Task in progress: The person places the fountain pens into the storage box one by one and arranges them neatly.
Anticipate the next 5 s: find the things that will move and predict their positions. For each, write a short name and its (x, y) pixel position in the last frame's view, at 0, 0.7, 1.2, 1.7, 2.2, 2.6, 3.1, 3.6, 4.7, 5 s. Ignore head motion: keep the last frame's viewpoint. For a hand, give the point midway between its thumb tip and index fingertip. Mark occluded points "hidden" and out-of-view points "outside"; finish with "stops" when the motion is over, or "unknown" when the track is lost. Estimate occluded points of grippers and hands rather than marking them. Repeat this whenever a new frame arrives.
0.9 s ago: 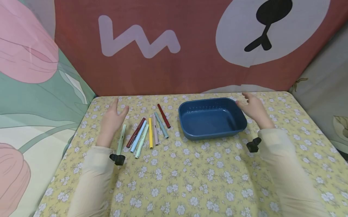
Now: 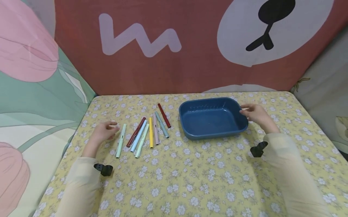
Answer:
blue plastic storage box: (213, 118) (212, 118) (205, 118) (201, 119) (198, 119) (195, 120) stops
mint green fountain pen: (121, 140) (121, 140) (121, 140) (122, 139) (127, 132) (142, 124) (162, 117) (176, 114) (194, 114) (198, 115)
left hand: (120, 126) (123, 131) (126, 132) (125, 131) (130, 122) (143, 115) (163, 109) (178, 106) (195, 109) (199, 110)
right hand: (242, 107) (241, 111) (235, 110) (231, 112) (228, 113) (226, 114) stops

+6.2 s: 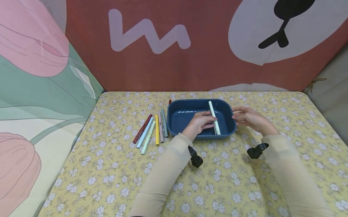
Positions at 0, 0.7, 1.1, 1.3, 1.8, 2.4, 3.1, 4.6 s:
mint green fountain pen: (214, 118) (216, 119) (218, 122) (218, 121) (217, 121) (217, 121) (216, 121) (222, 122)
left hand: (216, 115) (219, 119) (219, 123) (220, 124) (219, 124) (219, 124) (218, 122) (201, 105)

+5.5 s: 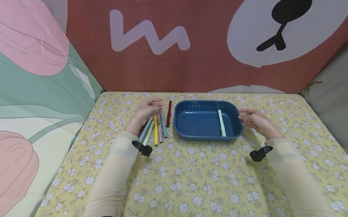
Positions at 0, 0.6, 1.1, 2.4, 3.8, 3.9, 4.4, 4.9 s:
dark red fountain pen: (142, 130) (142, 130) (142, 130) (141, 129) (146, 115) (148, 114) (165, 109) (184, 110)
left hand: (163, 103) (149, 108) (145, 115) (145, 125) (147, 112) (149, 111) (166, 105) (185, 106)

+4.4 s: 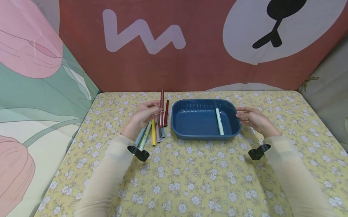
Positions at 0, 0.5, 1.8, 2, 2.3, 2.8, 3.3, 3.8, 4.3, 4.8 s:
dark red fountain pen: (162, 108) (180, 109) (207, 117) (208, 118) (210, 118) (213, 120) (214, 121) stops
left hand: (162, 105) (182, 105) (207, 113) (208, 114) (211, 115) (214, 118) (215, 119) (217, 120) (219, 123) (217, 124)

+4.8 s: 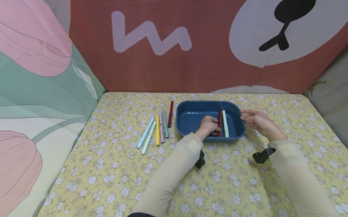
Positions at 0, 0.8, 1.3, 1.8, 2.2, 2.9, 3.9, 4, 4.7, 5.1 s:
left hand: (222, 126) (223, 127) (222, 127) (220, 127) (219, 127) (213, 126) (180, 109) (175, 109) (150, 116) (149, 122)

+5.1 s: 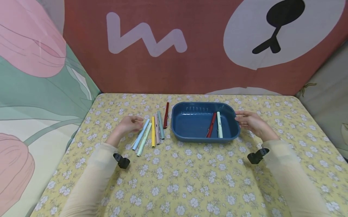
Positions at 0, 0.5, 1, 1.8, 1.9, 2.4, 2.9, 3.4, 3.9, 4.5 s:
light blue fountain pen: (141, 134) (141, 134) (141, 134) (142, 125) (143, 123) (150, 117) (161, 112) (176, 111) (186, 113) (195, 116)
left hand: (144, 123) (145, 128) (146, 129) (145, 119) (145, 117) (151, 111) (162, 107) (178, 106) (188, 109) (196, 112)

